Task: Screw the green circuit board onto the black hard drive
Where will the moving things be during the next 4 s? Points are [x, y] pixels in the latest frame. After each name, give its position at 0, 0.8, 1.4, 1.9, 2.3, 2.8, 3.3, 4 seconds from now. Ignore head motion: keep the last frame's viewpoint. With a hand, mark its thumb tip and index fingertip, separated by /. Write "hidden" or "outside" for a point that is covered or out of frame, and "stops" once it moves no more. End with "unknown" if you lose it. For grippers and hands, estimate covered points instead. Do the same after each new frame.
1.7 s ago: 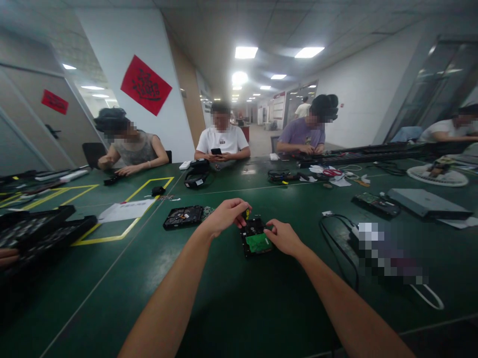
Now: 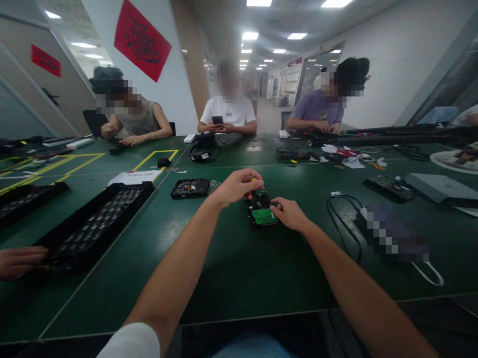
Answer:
left hand: [264, 182]/[259, 183] [263, 179]/[257, 181] [261, 178]/[255, 183] [256, 175]/[260, 183] [261, 180]/[253, 184] [253, 178]/[257, 181] [258, 177]/[252, 181] [254, 174]/[257, 182]

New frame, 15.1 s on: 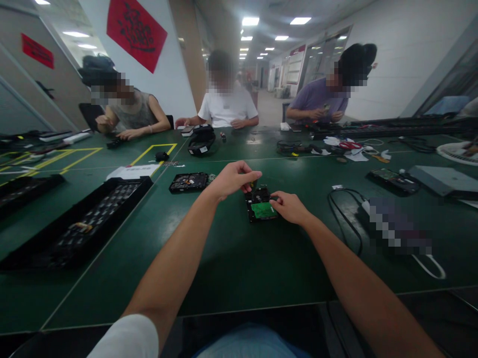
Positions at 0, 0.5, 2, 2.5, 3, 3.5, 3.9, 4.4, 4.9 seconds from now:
left hand: [262, 174]/[252, 176] [257, 168]/[257, 176] [259, 173]/[255, 176] [256, 169]/[259, 176] [258, 170]/[259, 175] [261, 171]/[260, 175] [258, 171]/[262, 171] [260, 170]/[259, 173] [262, 173]/[265, 177]

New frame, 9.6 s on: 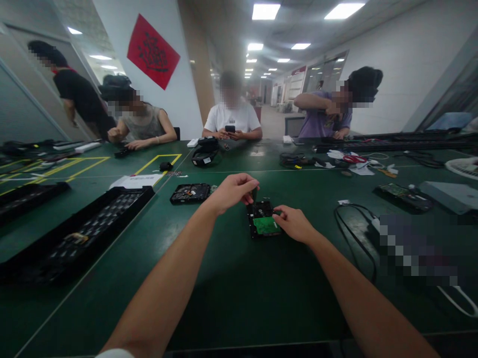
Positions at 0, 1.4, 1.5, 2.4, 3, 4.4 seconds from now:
left hand: [259, 182]/[258, 187] [261, 185]/[265, 189] [261, 185]/[266, 190] [261, 186]/[262, 188] [258, 186]/[259, 186] [264, 192]/[256, 191]

